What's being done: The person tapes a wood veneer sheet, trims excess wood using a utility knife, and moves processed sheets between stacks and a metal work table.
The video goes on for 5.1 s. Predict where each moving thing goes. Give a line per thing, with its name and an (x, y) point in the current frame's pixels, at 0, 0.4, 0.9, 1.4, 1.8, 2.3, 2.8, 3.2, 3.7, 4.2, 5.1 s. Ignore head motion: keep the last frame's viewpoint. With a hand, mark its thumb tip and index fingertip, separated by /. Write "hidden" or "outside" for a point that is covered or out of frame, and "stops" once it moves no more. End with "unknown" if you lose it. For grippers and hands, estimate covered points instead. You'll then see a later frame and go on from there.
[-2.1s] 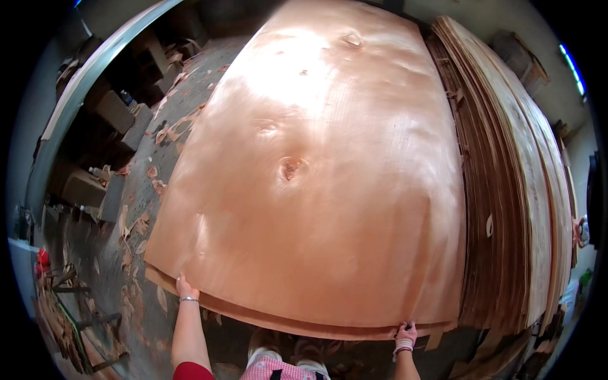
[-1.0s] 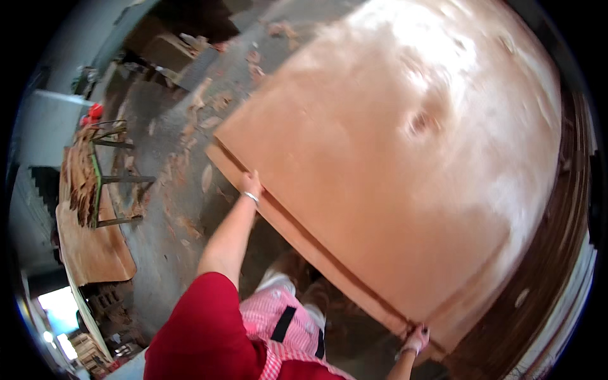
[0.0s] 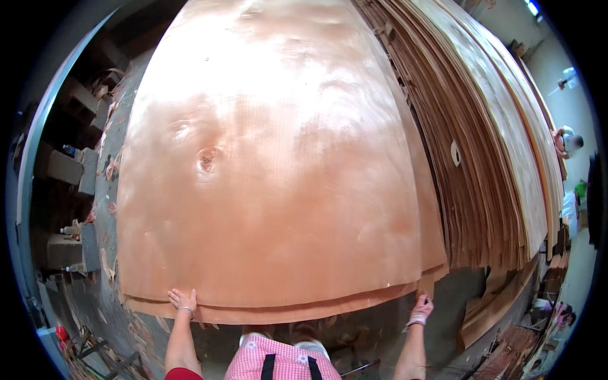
large knotted wood veneer sheet: (266, 142) (271, 142) (279, 142) (338, 158) (351, 165) (351, 165) (352, 166) (354, 167) (358, 163) (356, 164) (368, 167)
long thin bamboo stick: (425, 283) (462, 169) (348, 164) (314, 151) (309, 144) (310, 145) (311, 148) (310, 153) (313, 153) (313, 154) (358, 160)
dark utility knife: (426, 300) (483, 280) (350, 293) (445, 272) (437, 257) (437, 256) (438, 257) (442, 259) (436, 265) (441, 265) (425, 272)
right hand: (424, 290)/(418, 297) (478, 277)/(473, 286) (344, 289)/(341, 287) (442, 267)/(445, 268) (435, 256)/(437, 255) (436, 256)/(436, 259) (439, 260)/(441, 255) (440, 259)/(443, 256) (434, 262)/(438, 257) (440, 259)/(443, 261) (418, 267)/(425, 258)

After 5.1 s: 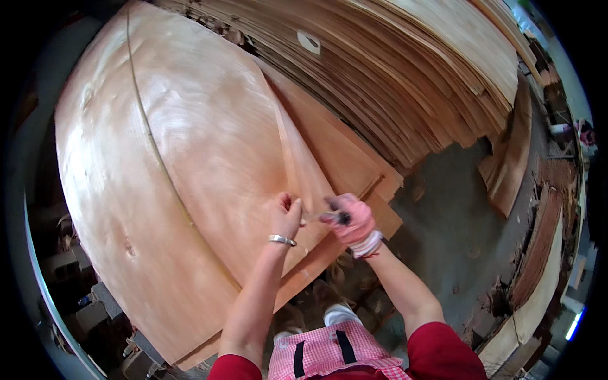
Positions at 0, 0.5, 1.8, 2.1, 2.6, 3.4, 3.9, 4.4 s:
large knotted wood veneer sheet: (173, 176) (170, 178) (138, 196) (133, 207) (136, 206) (158, 211) (154, 215) (165, 217)
long thin bamboo stick: (166, 176) (165, 179) (260, 350) (314, 332) (338, 299) (358, 243) (350, 259) (345, 259)
dark utility knife: (342, 218) (364, 196) (282, 269) (322, 244) (323, 224) (334, 189) (329, 203) (330, 202)
left hand: (301, 196)/(299, 201) (236, 277)/(216, 274) (278, 311)/(295, 299) (199, 354)/(203, 329) (183, 350)/(185, 343) (187, 343)/(189, 339) (185, 342)/(191, 343) (187, 342)/(193, 344)
right hand: (326, 218)/(329, 201) (348, 199)/(352, 190) (262, 276)/(268, 270) (309, 244)/(296, 246) (316, 227)/(324, 223) (325, 195)/(334, 190) (318, 206)/(325, 208) (321, 208)/(327, 210)

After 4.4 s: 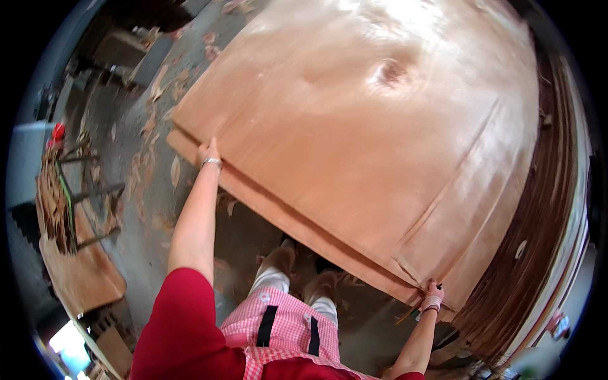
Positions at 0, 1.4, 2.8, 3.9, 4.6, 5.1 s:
large knotted wood veneer sheet: (399, 109) (432, 101) hidden hidden hidden hidden
long thin bamboo stick: (409, 313) (437, 331) (462, 109) (454, 122) (472, 92) outside
dark utility knife: (439, 287) (425, 351) (408, 233) (405, 231) (417, 226) (357, 104)
left hand: (216, 137)/(213, 144) (289, 183)/(265, 155) (358, 116)/(353, 97) (384, 74)/(384, 70) (161, 227)/(153, 226) (171, 264)/(175, 266)
right hand: (433, 281)/(429, 283) (424, 342)/(419, 347) (408, 225)/(407, 236) (404, 224)/(404, 235) (416, 222)/(416, 229) (387, 166)/(385, 178)

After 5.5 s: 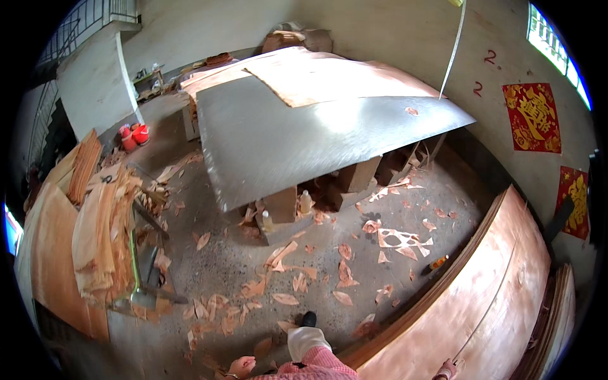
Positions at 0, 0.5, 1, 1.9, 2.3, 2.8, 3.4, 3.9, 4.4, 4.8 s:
long thin bamboo stick: (494, 299) (432, 139) (388, 104) (370, 89) (370, 88) (369, 85) (363, 84) (351, 81) (348, 93) (394, 109)
dark utility knife: (442, 320) (427, 220) (404, 170) (380, 132) (379, 132) (377, 129) (370, 126) (348, 115) (343, 138) (424, 181)
wood veneer sheet with taped edge: (333, 80) (333, 80) (333, 80) (315, 79) (316, 77) (316, 78) (313, 79) (317, 74) (327, 95) (341, 107)
left hand: (249, 366)/(251, 364) (267, 217)/(273, 217) (310, 106)/(311, 102) (279, 98)/(277, 98) (279, 91)/(279, 93) (280, 94)/(278, 98) (277, 91)/(278, 94) (278, 88)/(278, 90) (303, 132)/(300, 130) (257, 117)/(261, 126)
right hand: (448, 357)/(443, 362) (428, 213)/(428, 221) (398, 160)/(399, 164) (376, 124)/(377, 127) (375, 123)/(376, 127) (375, 118)/(375, 122) (369, 117)/(368, 120) (348, 105)/(345, 107) (342, 128)/(340, 132) (417, 175)/(418, 178)

